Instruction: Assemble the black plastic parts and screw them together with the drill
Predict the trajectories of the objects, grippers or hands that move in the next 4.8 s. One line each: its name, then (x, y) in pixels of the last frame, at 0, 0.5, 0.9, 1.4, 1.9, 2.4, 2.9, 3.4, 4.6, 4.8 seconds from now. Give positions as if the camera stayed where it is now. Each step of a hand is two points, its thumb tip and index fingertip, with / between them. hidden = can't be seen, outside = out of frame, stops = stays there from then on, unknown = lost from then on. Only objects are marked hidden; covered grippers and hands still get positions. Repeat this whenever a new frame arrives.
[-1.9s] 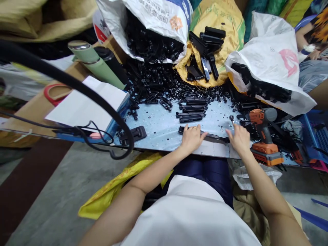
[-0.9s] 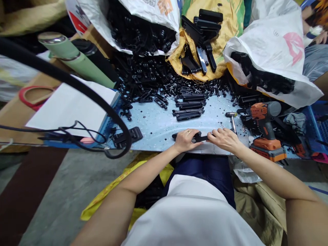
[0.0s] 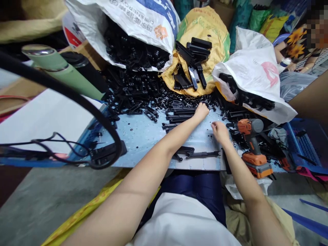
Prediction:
black plastic hinged body: (184, 150) (184, 150) (184, 150) (184, 150) (184, 150) (180, 148) (181, 147) (182, 149) (180, 150) (178, 153)
black forked plastic strip: (203, 154) (203, 154) (203, 154) (203, 154) (203, 154) (203, 154) (203, 154) (199, 154) (207, 150) (209, 151)
left hand: (206, 111)/(206, 115) (175, 127)/(173, 130) (170, 142)/(166, 145) (167, 140)/(166, 142) (163, 138)/(162, 141) (168, 142)/(169, 139) (167, 141)/(169, 139) (194, 158)/(191, 147) (174, 157)/(172, 158) (177, 154)/(176, 151)
right hand: (212, 124)/(211, 124) (213, 121)/(213, 118) (208, 131)/(207, 130) (197, 143)/(195, 141) (198, 143)/(198, 144) (196, 145)/(196, 147) (192, 148)/(191, 148) (195, 157)/(191, 147) (167, 154)/(164, 145) (180, 158)/(179, 145)

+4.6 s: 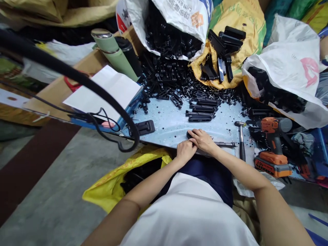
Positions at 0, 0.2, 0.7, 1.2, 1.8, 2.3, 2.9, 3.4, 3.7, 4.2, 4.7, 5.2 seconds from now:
black plastic hinged body: (198, 139) (197, 141) (201, 144) (214, 191) (204, 130) (204, 127) stops
black forked plastic strip: (223, 144) (225, 145) (214, 153) (222, 201) hidden hidden hidden hidden hidden hidden hidden hidden
black plastic hinged body: hidden hidden hidden hidden hidden (226, 65) (230, 92) (235, 119) (228, 133) (225, 136) (225, 137) (222, 135)
black rectangular base plate: (143, 128) (143, 128) (143, 128) (143, 128) (143, 128) (143, 128) (143, 128) (146, 118) (134, 125) (135, 126) (137, 127) (139, 128)
left hand: (192, 145)/(190, 146) (196, 142)/(194, 139) (204, 140)/(196, 144) (192, 192)/(210, 177) (204, 133)/(207, 130) (174, 99)/(171, 100) (178, 117)/(172, 105) (156, 119)/(145, 112) (150, 108)/(141, 103) (146, 109)/(147, 106) (151, 112)/(152, 106) (193, 133)/(192, 125)
right hand: (187, 140)/(185, 132) (199, 146)/(199, 135) (215, 156)/(221, 154) (205, 165)/(193, 156) (199, 110)/(203, 100) (222, 74)/(225, 73) unknown

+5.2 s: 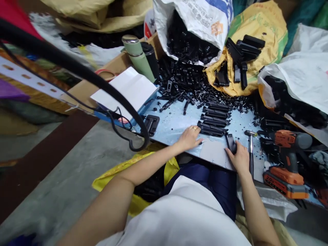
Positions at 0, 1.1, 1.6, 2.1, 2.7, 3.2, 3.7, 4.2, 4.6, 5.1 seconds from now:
orange cordless drill: (289, 161) (289, 161) (289, 161) (289, 161) (289, 161) (289, 161) (279, 163) (287, 170) outside (326, 177)
black plastic hinged body: (231, 143) (216, 148) (225, 146) (221, 143) (179, 137) (212, 150) (211, 152) stops
short black plastic link arm: hidden (197, 134) (218, 145) (194, 142) (171, 139) (205, 155) (204, 158) (205, 160) stops
left hand: (200, 138)/(200, 130) (202, 134)/(201, 131) (218, 148)/(222, 141) (216, 141)/(222, 133) (167, 127)/(167, 125) (204, 152)/(204, 141) (209, 150)/(215, 149) (210, 152)/(216, 150) stops
right hand: (227, 148)/(233, 143) (215, 141)/(211, 133) (224, 152)/(222, 139) (218, 149)/(222, 133) (199, 146)/(196, 144) (276, 129)/(277, 121) (286, 160)/(286, 147) (275, 160)/(282, 152) (327, 184)/outside (311, 168)/(318, 161)

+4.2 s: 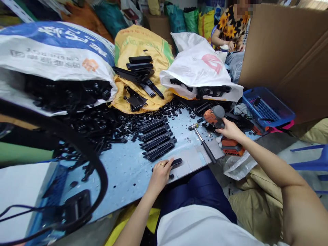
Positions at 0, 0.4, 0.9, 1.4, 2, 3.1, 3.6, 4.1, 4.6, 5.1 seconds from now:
orange cordless drill: (225, 130) (257, 121) (247, 116) (243, 116) stops
black forked plastic strip: hidden hidden hidden hidden hidden hidden (203, 95) (192, 161) (191, 161) (188, 160)
left hand: (170, 164)/(175, 158) (170, 165)/(175, 158) (170, 165)/(175, 158) (170, 165)/(174, 158) (171, 164)/(175, 157) (172, 163)/(176, 156) (172, 162)/(176, 155) (171, 152)/(172, 148) (181, 159)/(179, 149) (186, 166)/(179, 156)
right hand: (216, 129)/(217, 120) (249, 120)/(254, 112) (238, 116)/(239, 108) (233, 115)/(240, 107) (237, 113)/(244, 108) unknown

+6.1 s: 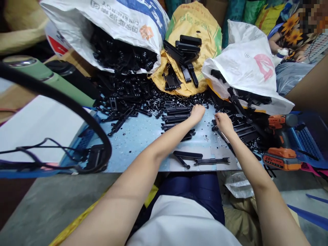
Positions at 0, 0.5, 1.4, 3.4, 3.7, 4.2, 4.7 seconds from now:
orange cordless drill: (281, 140) (281, 140) (281, 140) (283, 146) (282, 147) (233, 110) (172, 85)
black plastic hinged body: (188, 155) (188, 155) (187, 154) (172, 150) stops
left hand: (201, 112)/(203, 113) (172, 145)/(170, 149) (178, 150)/(178, 148) (195, 113)/(185, 109) (191, 113)/(183, 108) (200, 121)/(191, 113) (201, 122)/(192, 113)
right hand: (214, 119)/(212, 118) (207, 118)/(205, 115) (199, 155)/(202, 156) (269, 129)/(274, 132) (263, 130)/(272, 132) (226, 110)/(220, 106) (177, 100)/(180, 98)

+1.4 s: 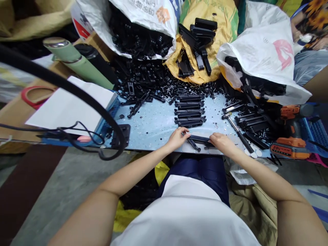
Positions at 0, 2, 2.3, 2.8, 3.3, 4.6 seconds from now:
orange cordless drill: (293, 130) (293, 136) (293, 135) (256, 94) (198, 71) (179, 97)
black plastic hinged body: (199, 139) (185, 135) stops
left hand: (191, 135)/(190, 133) (207, 101)/(198, 97) (203, 101)/(195, 96) (212, 109)/(203, 101) (213, 110)/(203, 101) (205, 127)/(198, 115)
right hand: (210, 140)/(212, 142) (281, 121)/(286, 124) (275, 121)/(285, 122) (242, 97)/(236, 92) (193, 86)/(196, 84) (181, 110)/(184, 110)

